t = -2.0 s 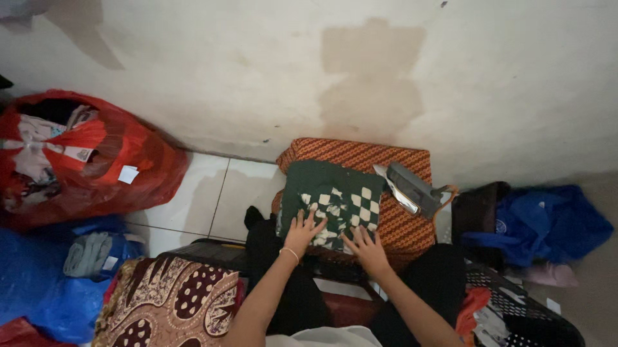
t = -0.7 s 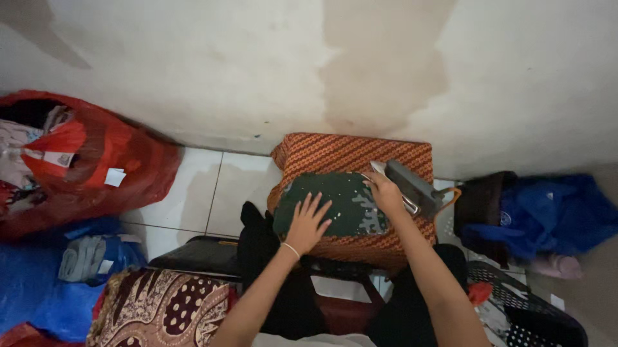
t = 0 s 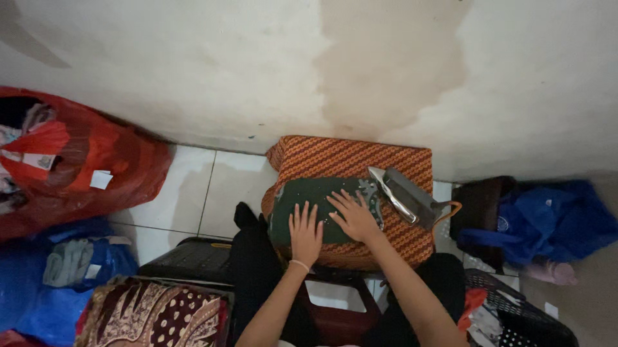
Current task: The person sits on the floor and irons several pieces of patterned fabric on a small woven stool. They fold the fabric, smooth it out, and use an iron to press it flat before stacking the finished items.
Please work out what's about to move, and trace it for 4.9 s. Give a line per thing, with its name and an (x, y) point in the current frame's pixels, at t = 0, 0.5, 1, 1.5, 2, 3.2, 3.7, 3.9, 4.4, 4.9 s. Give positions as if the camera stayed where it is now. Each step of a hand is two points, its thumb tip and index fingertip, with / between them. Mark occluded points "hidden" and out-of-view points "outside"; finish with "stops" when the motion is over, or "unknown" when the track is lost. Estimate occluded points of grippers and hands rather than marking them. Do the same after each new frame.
dark green patterned cloth: (324, 209) (319, 208) (312, 213) (280, 270) outside outside outside outside outside outside
left hand: (320, 222)/(314, 206) (297, 234)/(300, 228) (301, 216)/(310, 209) (272, 244)/(294, 229) outside/(182, 339) outside outside outside outside outside
right hand: (331, 214)/(331, 197) (326, 220)/(331, 195) (322, 214)/(328, 205) (312, 258)/(317, 222) (236, 335)/(234, 314) outside outside outside outside outside

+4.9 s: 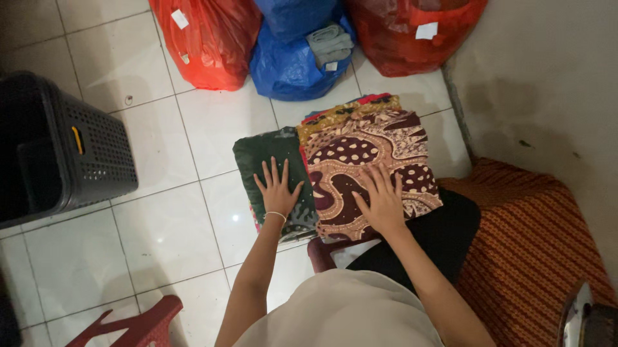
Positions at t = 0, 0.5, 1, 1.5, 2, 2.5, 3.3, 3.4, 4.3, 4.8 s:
brown and maroon batik cloth: (370, 173) (366, 177) (375, 178) outside outside (549, 319) (576, 332) (565, 320) (563, 296) (550, 303)
left hand: (302, 181)/(285, 159) (341, 200)/(324, 175) (334, 195)/(316, 172) (454, 335)/(580, 332) outside (454, 285)/(471, 295) (535, 279)/(552, 279) (536, 275)/(561, 274) (520, 259)/(533, 249) (507, 247)/(508, 237)
right hand: (356, 193)/(363, 169) (407, 190)/(419, 186) (401, 197)/(400, 177) outside outside (477, 343)/(487, 324) (554, 335)/(560, 322) (552, 320)/(558, 311) (526, 302)/(542, 304) (516, 311)/(534, 313)

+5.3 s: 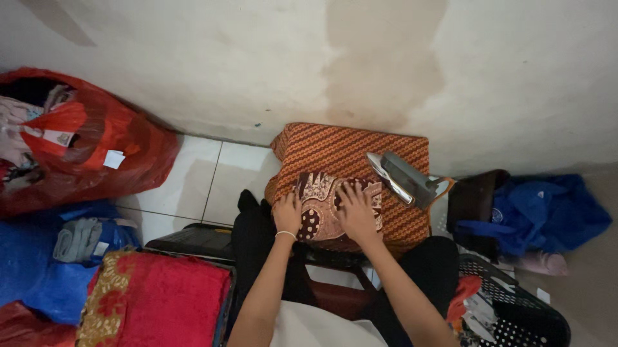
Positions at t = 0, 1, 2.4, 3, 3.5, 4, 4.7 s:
brown and maroon batik cloth: (333, 207) (310, 223) (298, 256) (206, 335) outside outside outside
left hand: (299, 195)/(294, 196) (296, 218)/(316, 209) (245, 210)/(253, 216) (131, 314)/(154, 312) outside outside outside
right hand: (339, 207)/(342, 187) (328, 207)/(334, 199) (326, 243)/(321, 231) (228, 305)/(219, 292) outside outside/(153, 342) outside

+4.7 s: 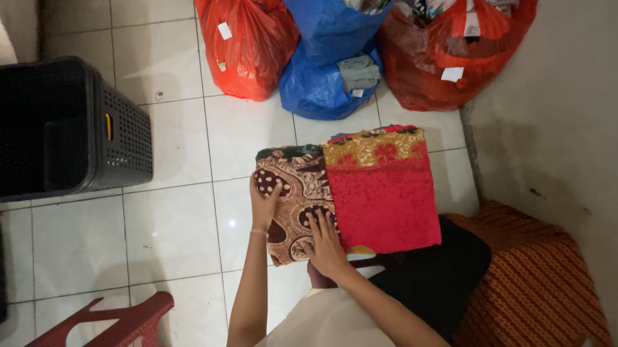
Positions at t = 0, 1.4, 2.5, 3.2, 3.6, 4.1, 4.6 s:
red cloth with gold border: (381, 193) (381, 193) (381, 193) (374, 195) (380, 198) (368, 187) (369, 189)
left hand: (280, 185)/(258, 172) (281, 164)/(278, 164) (317, 221)/(315, 200) (336, 208)/(336, 195) (391, 180)/(420, 163) (327, 201)/(312, 191) (334, 205)/(323, 194)
right hand: (302, 243)/(312, 213) (314, 244)/(331, 227) (341, 255)/(343, 242) (419, 226)/(420, 215) (408, 231)/(420, 218) (362, 248)/(374, 227) (365, 248)/(370, 232)

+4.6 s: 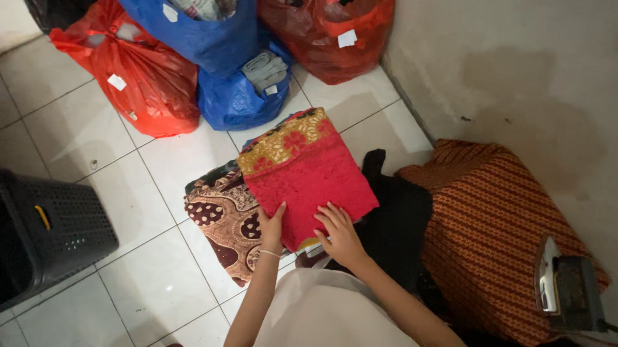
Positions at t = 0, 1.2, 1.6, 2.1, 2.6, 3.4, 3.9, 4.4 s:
red cloth with gold border: (307, 176) (459, 316) outside (480, 255) (504, 257) (503, 228) (505, 231) (500, 232)
gray clothes iron: (567, 284) (567, 284) (567, 284) (567, 284) (567, 284) (567, 284) (579, 281) (601, 281)
left hand: (283, 204)/(272, 198) (419, 279)/(433, 271) (523, 230)/(571, 232) (421, 248)/(440, 252) (464, 249)/(470, 242) (489, 234)/(509, 222) (489, 230)/(506, 216) (476, 223)/(490, 208)
right hand: (317, 232)/(316, 216) outside/(519, 334) (592, 320)/outside (464, 316)/(477, 302) (507, 315)/(516, 301) (493, 241)/(514, 233) (566, 277)/(593, 269) outside

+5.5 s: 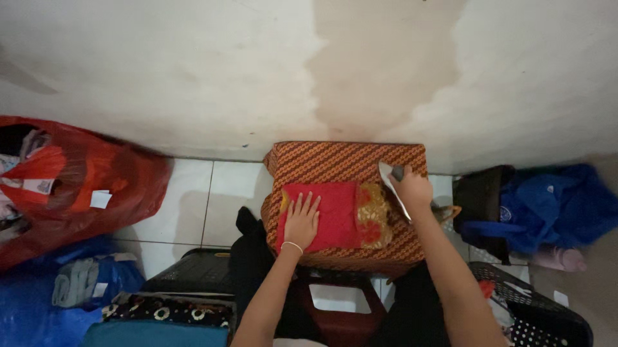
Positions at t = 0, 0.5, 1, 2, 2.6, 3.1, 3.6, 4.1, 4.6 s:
red cloth with gold border: (334, 215) (335, 219) (333, 223) outside outside outside outside outside outside
gray clothes iron: (401, 191) (386, 188) stops
left hand: (319, 212)/(319, 194) (319, 215)/(319, 197) (319, 214)/(318, 196) outside outside outside outside outside outside
right hand: (388, 177)/(408, 173) (356, 239)/(363, 248) (332, 229)/(336, 223) outside outside outside outside outside (185, 320)/(192, 306)

